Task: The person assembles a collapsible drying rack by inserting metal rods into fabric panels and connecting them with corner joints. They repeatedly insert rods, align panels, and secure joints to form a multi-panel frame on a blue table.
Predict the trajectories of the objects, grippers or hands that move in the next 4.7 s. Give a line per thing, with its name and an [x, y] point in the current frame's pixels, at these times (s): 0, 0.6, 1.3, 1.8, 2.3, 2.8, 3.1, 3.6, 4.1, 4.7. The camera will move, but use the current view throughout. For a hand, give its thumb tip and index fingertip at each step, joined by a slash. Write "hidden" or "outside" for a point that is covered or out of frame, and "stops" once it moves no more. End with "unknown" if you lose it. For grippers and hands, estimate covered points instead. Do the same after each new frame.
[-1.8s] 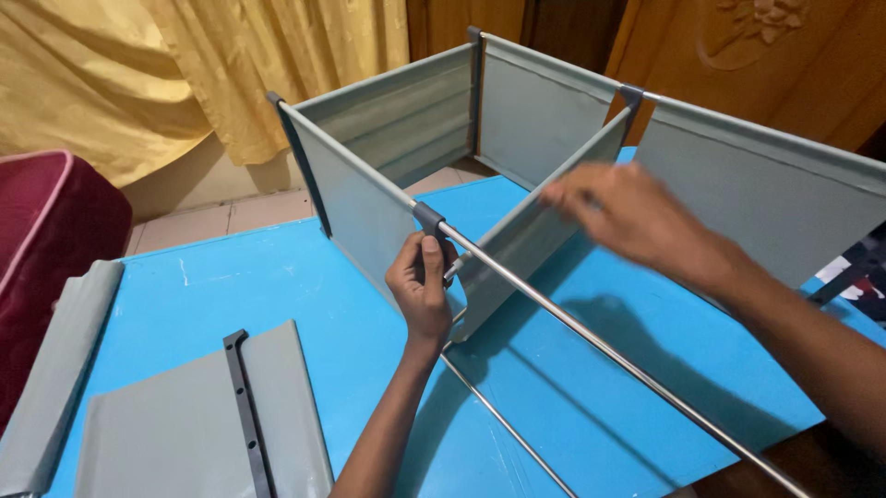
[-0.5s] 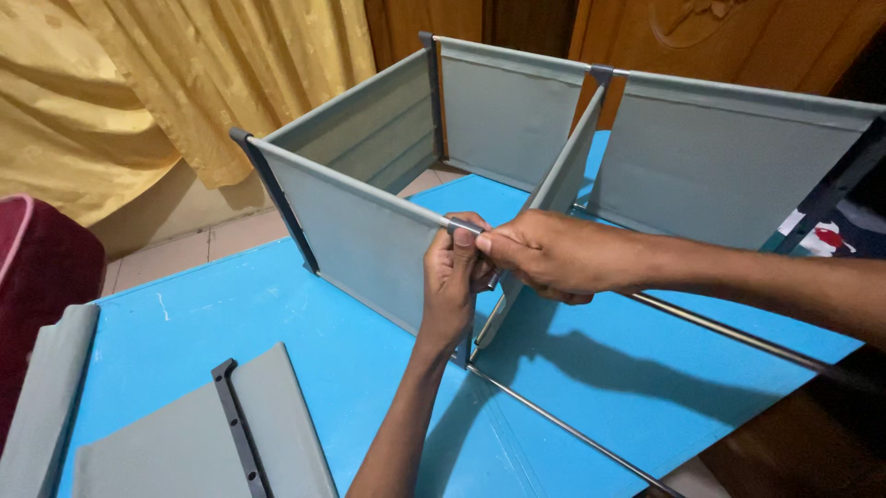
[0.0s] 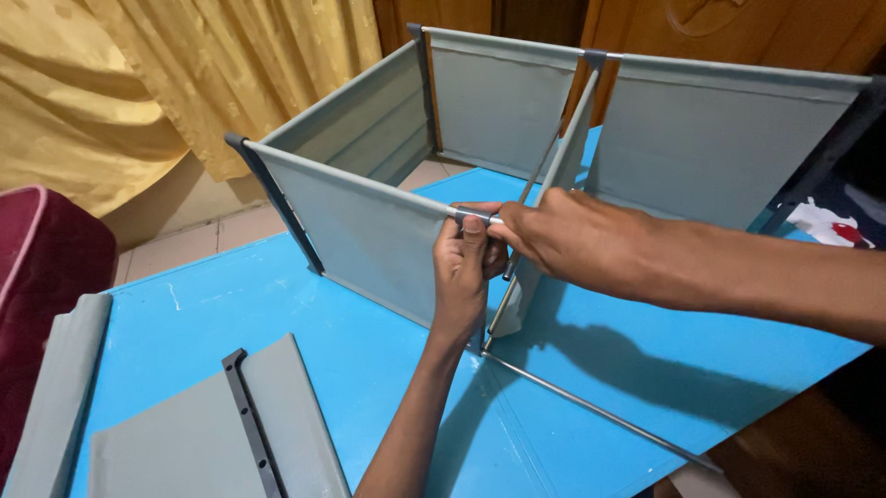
metal rod: [651, 260] [687, 273] [683, 262] [693, 249] [692, 275] [698, 249] [697, 263] [657, 315] [515, 323] [288, 402]
gray fabric and metal rack frame: [526, 191] [524, 190] [532, 190] [531, 186] [531, 185] [536, 187] [537, 184] [539, 182] [369, 220] [369, 220]
left hand: [473, 219]/[498, 213] [486, 213]/[514, 222] [500, 214]/[517, 222] [501, 214]/[519, 217] [503, 216]/[521, 218] [518, 218]/[527, 218] [520, 219]/[525, 218] [520, 214]/[525, 213] [470, 307]/[476, 298] [277, 417]/[277, 394]
right hand: [496, 234]/[525, 240] [555, 244]/[551, 209] [530, 208]/[578, 243] [530, 231]/[556, 228] [535, 212]/[579, 245] [538, 233]/[568, 228] [538, 221]/[583, 250] [565, 239]/[587, 283] [518, 232]/[499, 232] [385, 405]/[349, 339]

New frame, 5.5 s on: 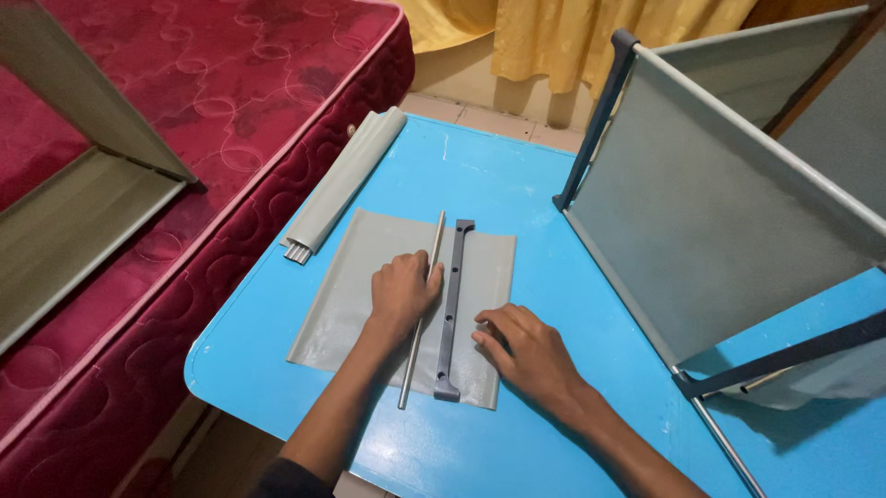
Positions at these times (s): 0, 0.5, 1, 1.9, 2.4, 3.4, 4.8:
metal rod: [422, 307] [427, 305] [428, 308] [443, 306] [445, 302] [434, 303] [444, 306]
gray fabric panel: [408, 304] [414, 300] [419, 303] stops
dark plastic connector bar with holes: [451, 307] [451, 307] [451, 307] [451, 307] [460, 301] [471, 304] [502, 298]
left hand: [440, 266]/[423, 275] [445, 265]/[437, 260] [438, 270]/[437, 247] [447, 290]/[432, 298] [452, 284]/[438, 298] [444, 289]/[433, 286] [449, 294]/[448, 266]
right hand: [477, 339]/[482, 326] [485, 333]/[483, 307] [485, 333]/[484, 305] [478, 356]/[457, 336] [476, 356]/[457, 331] [481, 356]/[467, 338] [483, 333]/[487, 327]

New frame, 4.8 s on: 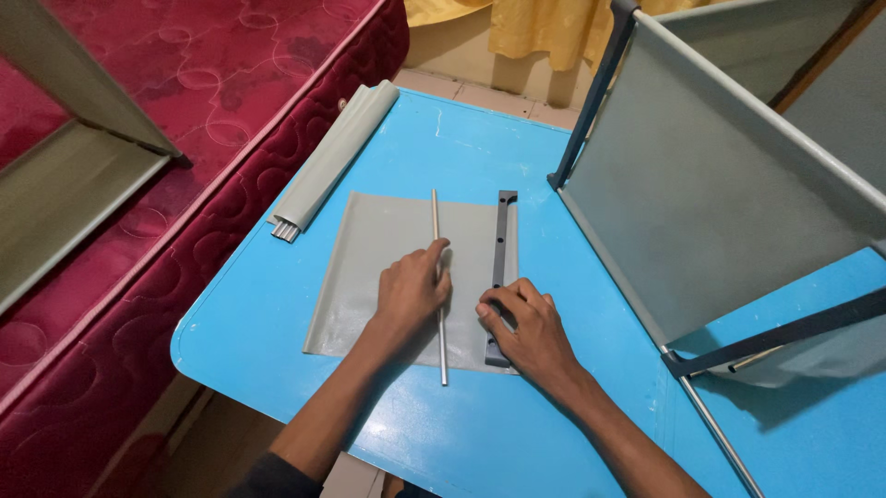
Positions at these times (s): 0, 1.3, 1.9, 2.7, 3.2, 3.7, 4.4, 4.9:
metal rod: [440, 285] [479, 297] [469, 295] [416, 300] stops
metal rod: [725, 451] [725, 451] [725, 451] [725, 451] [725, 451] [725, 451] [725, 451] outside
gray fabric panel: [419, 281] [468, 296] [473, 293] [474, 296] [483, 295] [482, 296] [482, 306] [482, 306]
dark plastic connector bar with holes: [500, 277] [513, 275] [513, 275] [517, 274] [471, 286] [423, 294] [410, 300] [410, 300]
left hand: [446, 273]/[444, 244] [382, 249]/[367, 236] [386, 239]/[378, 247] [390, 256]/[371, 233] [393, 253]/[376, 232] [392, 255]/[376, 233] [449, 246]/[442, 229] [670, 377]/[671, 354]
right hand: [481, 313]/[484, 306] [543, 282]/[549, 241] [453, 321]/[462, 312] [495, 268]/[499, 227] [458, 290]/[463, 256] [422, 309]/[419, 278] [481, 333]/[480, 305] [700, 418]/[711, 409]

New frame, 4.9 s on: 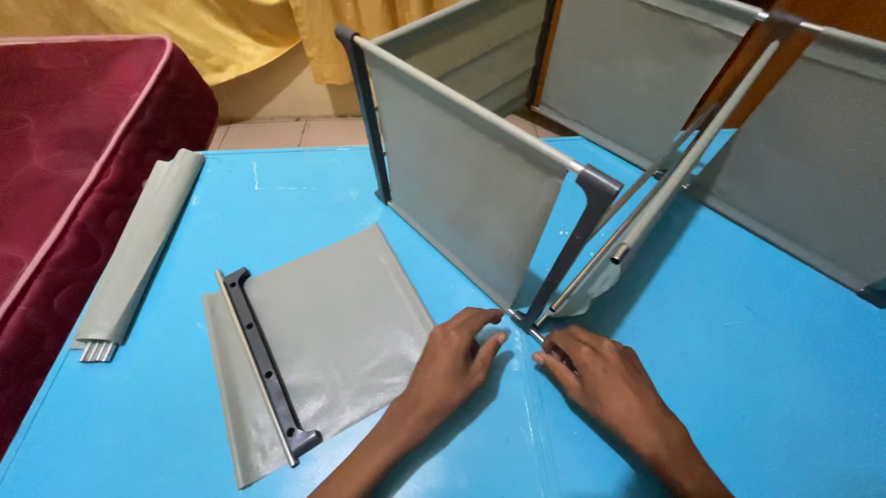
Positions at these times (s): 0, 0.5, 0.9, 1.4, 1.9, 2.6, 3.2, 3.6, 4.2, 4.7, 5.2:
metal rod: [609, 404] [640, 415] [682, 426] [675, 409] [689, 429] [688, 420] [684, 422] [687, 428] [697, 427] [690, 438] [693, 441]
gray fabric and metal rack frame: [602, 145] [621, 148] [626, 146] [626, 147] [625, 148] [634, 153] stops
left hand: [503, 337]/[501, 315] [554, 325]/[551, 305] [564, 320]/[553, 308] [554, 327]/[560, 305] [545, 331]/[551, 309] [553, 330]/[559, 318] [556, 329]/[561, 313] [558, 325]/[559, 314] [567, 332]/[561, 324] stops
right hand: [539, 361]/[550, 347] [559, 352]/[573, 345] [571, 346]/[580, 345] [578, 336]/[567, 357] [577, 330]/[562, 347] [567, 340]/[594, 371] [573, 350]/[582, 336] [568, 338]/[580, 347] [580, 328]/[578, 364] [574, 337]/[580, 360] [582, 354]/[585, 373]

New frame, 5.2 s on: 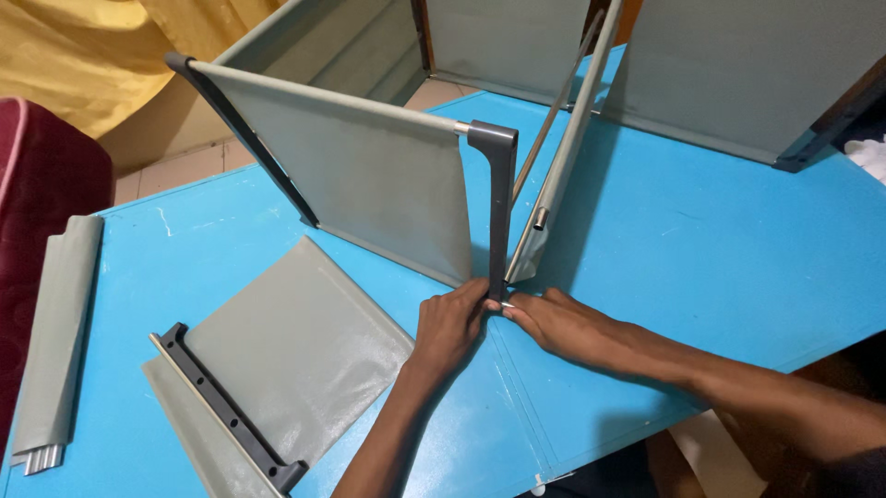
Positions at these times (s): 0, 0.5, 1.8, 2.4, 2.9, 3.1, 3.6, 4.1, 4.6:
metal rod: [630, 369] [635, 377] [608, 389] [541, 391] [402, 385] [364, 379] [262, 343] [215, 401] [218, 400]
gray fabric panel: [277, 367] [277, 367] [277, 367] [277, 367] [277, 367] [277, 367] [302, 338] [320, 339] [319, 340]
gray fabric and metal rack frame: [515, 104] [522, 105] [510, 108] [440, 100] stops
left hand: [494, 298]/[490, 292] [497, 302]/[491, 297] [488, 310]/[480, 284] [418, 349]/[426, 348] [240, 334]/[265, 339] [182, 338]/[218, 338] [132, 349]/[119, 347] [138, 359]/[138, 360] [141, 360]/[139, 361]
right hand: [517, 314]/[527, 330] [510, 301]/[527, 325] [517, 327]/[495, 344] [452, 359]/[443, 376] [440, 421]/[448, 453] [444, 448]/[474, 463] [316, 440]/[319, 423] [211, 474]/[239, 456] outside/[268, 479]

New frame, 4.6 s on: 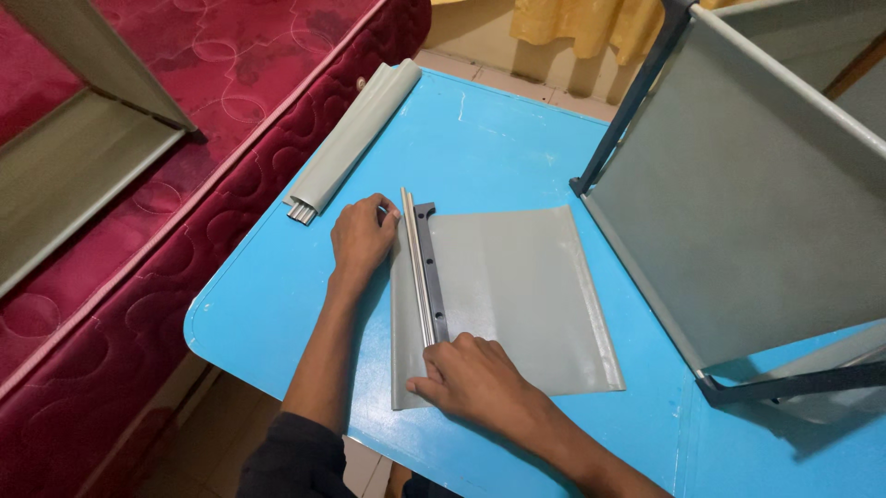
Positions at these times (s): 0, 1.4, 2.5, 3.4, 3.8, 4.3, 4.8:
metal rod: [417, 288] [431, 301] [423, 304] stops
gray fabric panel: [498, 302] [503, 302] [478, 310] stops
gray fabric and metal rack frame: [789, 180] [789, 180] [789, 180] outside outside outside [873, 247]
left hand: [397, 215]/[391, 213] [391, 217]/[400, 203] [605, 322]/[600, 306] outside [840, 433]/[859, 394] [782, 425]/[799, 388] [748, 404]/[764, 375]
right hand: [412, 390]/[445, 393] [429, 348]/[429, 323] [659, 401]/[671, 409] outside outside [885, 414]/outside [856, 418]/outside

